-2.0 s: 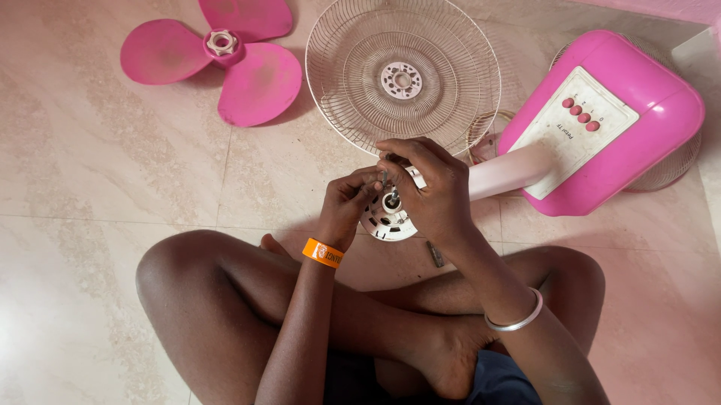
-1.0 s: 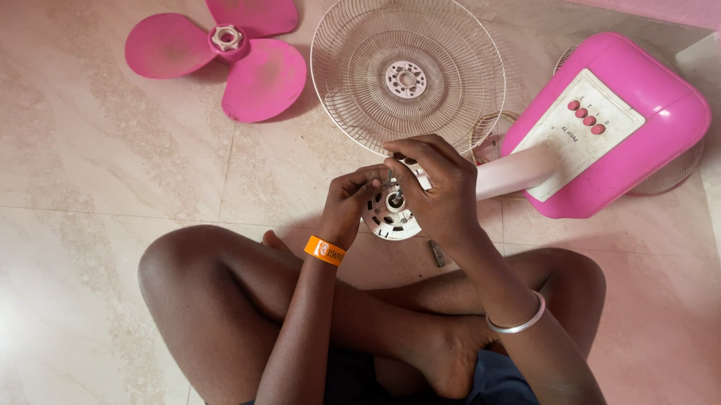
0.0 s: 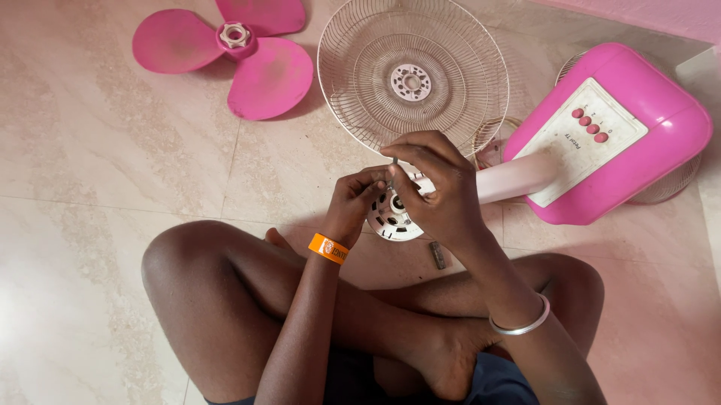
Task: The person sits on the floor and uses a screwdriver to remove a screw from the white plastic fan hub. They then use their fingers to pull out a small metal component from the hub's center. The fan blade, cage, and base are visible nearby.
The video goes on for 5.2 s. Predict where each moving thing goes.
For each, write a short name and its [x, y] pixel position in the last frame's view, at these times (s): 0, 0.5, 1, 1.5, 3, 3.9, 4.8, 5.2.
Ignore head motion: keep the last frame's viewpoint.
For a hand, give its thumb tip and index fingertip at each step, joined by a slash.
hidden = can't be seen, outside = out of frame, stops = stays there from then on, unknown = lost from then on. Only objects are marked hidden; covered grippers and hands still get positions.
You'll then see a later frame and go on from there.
thin metal screwdriver: [393, 170] [393, 174] [393, 174] [391, 182] [379, 198] [370, 202] [369, 206] [377, 196]
pink table fan body with white motor hub: [548, 168] [546, 167] [545, 167] [542, 167] [539, 171] [535, 175] stops
left hand: [383, 183]/[394, 173] [384, 184]/[396, 174] [383, 185]/[397, 173] [383, 184]/[395, 174] [383, 186]/[395, 177] [379, 234]/[374, 194] [405, 241]/[381, 190] [398, 233]/[371, 185]
right hand: [396, 166]/[387, 151] [398, 159]/[386, 147] [399, 156]/[386, 146] [402, 166]/[392, 153] [379, 191]/[370, 177] [365, 191]/[360, 174] [367, 208]/[362, 189] [372, 198]/[369, 175]

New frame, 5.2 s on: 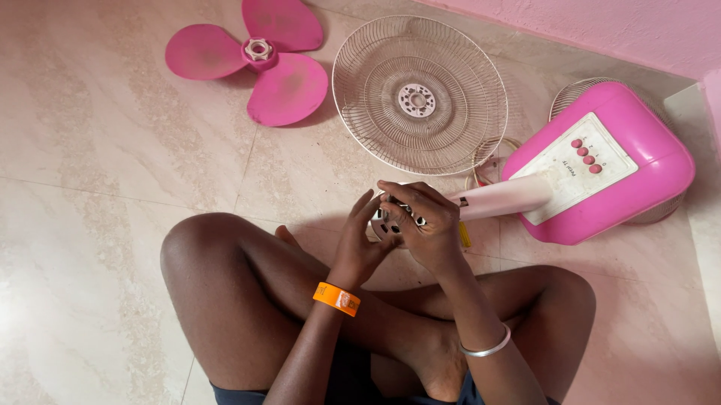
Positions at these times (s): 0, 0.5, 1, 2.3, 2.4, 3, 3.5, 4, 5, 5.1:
left hand: [406, 240]/[383, 192] [401, 242]/[392, 209] [388, 226]/[395, 208] [383, 218]/[389, 202] [383, 218]/[387, 200] [382, 216]/[384, 199] [391, 227]/[384, 199] [387, 215]/[387, 201] [379, 211]/[378, 194] [379, 213]/[380, 193]
right hand: [384, 205]/[383, 183] [385, 202]/[380, 186] [388, 195]/[383, 191] [387, 193]/[395, 184] [389, 193]/[395, 184] [392, 195]/[384, 188] [383, 205]/[378, 197] [388, 200]/[381, 198] [375, 194]/[394, 196] [375, 193]/[393, 196]

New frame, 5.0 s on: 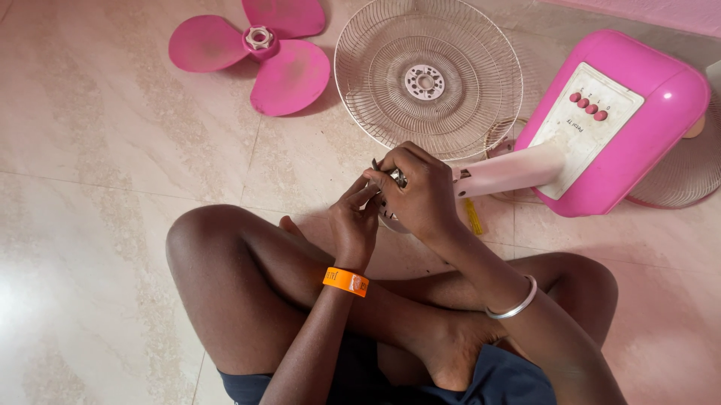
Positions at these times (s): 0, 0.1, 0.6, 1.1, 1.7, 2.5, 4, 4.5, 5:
left hand: [377, 195]/[376, 178] [377, 197]/[377, 176] [377, 196]/[377, 181] [379, 195]/[380, 177] [383, 191]/[378, 177] [385, 190]/[381, 176] [384, 186]/[380, 181] [387, 190]/[381, 172] [379, 181]/[385, 173]
right hand: [367, 173]/[386, 173] [367, 171]/[384, 173] [378, 172]/[380, 174] [381, 172]/[377, 170] [378, 171]/[374, 168] [380, 165]/[371, 153] [368, 167]/[376, 159] [375, 165]/[373, 158] [375, 161]/[369, 160]

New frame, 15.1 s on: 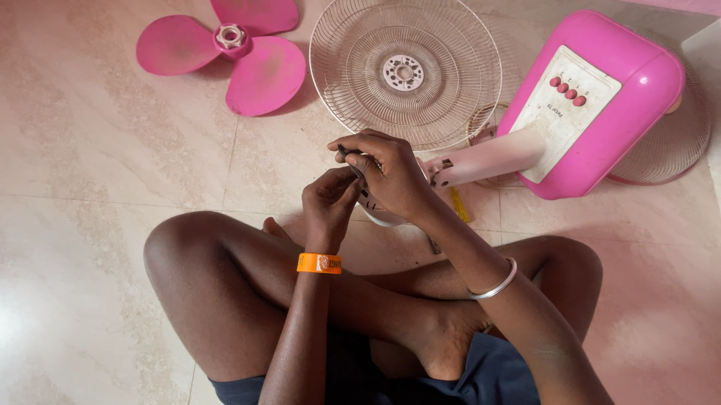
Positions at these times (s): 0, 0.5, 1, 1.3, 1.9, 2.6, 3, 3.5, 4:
thin metal screwdriver: [350, 162] [353, 162] [358, 165] [357, 167] [359, 167] [358, 164] [359, 165] [366, 164] [435, 145]
pink table fan body with white motor hub: [532, 146] [534, 147] [539, 152] [540, 153] [542, 154] [541, 154] [539, 154] [540, 160] [542, 152]
left hand: [361, 182]/[360, 172] [360, 180]/[358, 173] [363, 186]/[359, 177] [361, 190]/[358, 184] [364, 189]/[364, 178] [363, 189]/[362, 179] [364, 190]/[361, 177] [367, 198]/[367, 180] [369, 194]/[370, 183]
right hand: [349, 158]/[333, 147] [347, 164]/[337, 148] [351, 162]/[342, 147] [350, 170]/[344, 152] [355, 163]/[343, 149] [350, 165]/[346, 148] [355, 162]/[346, 145] [365, 157]/[357, 141] [455, 138]/[457, 129]

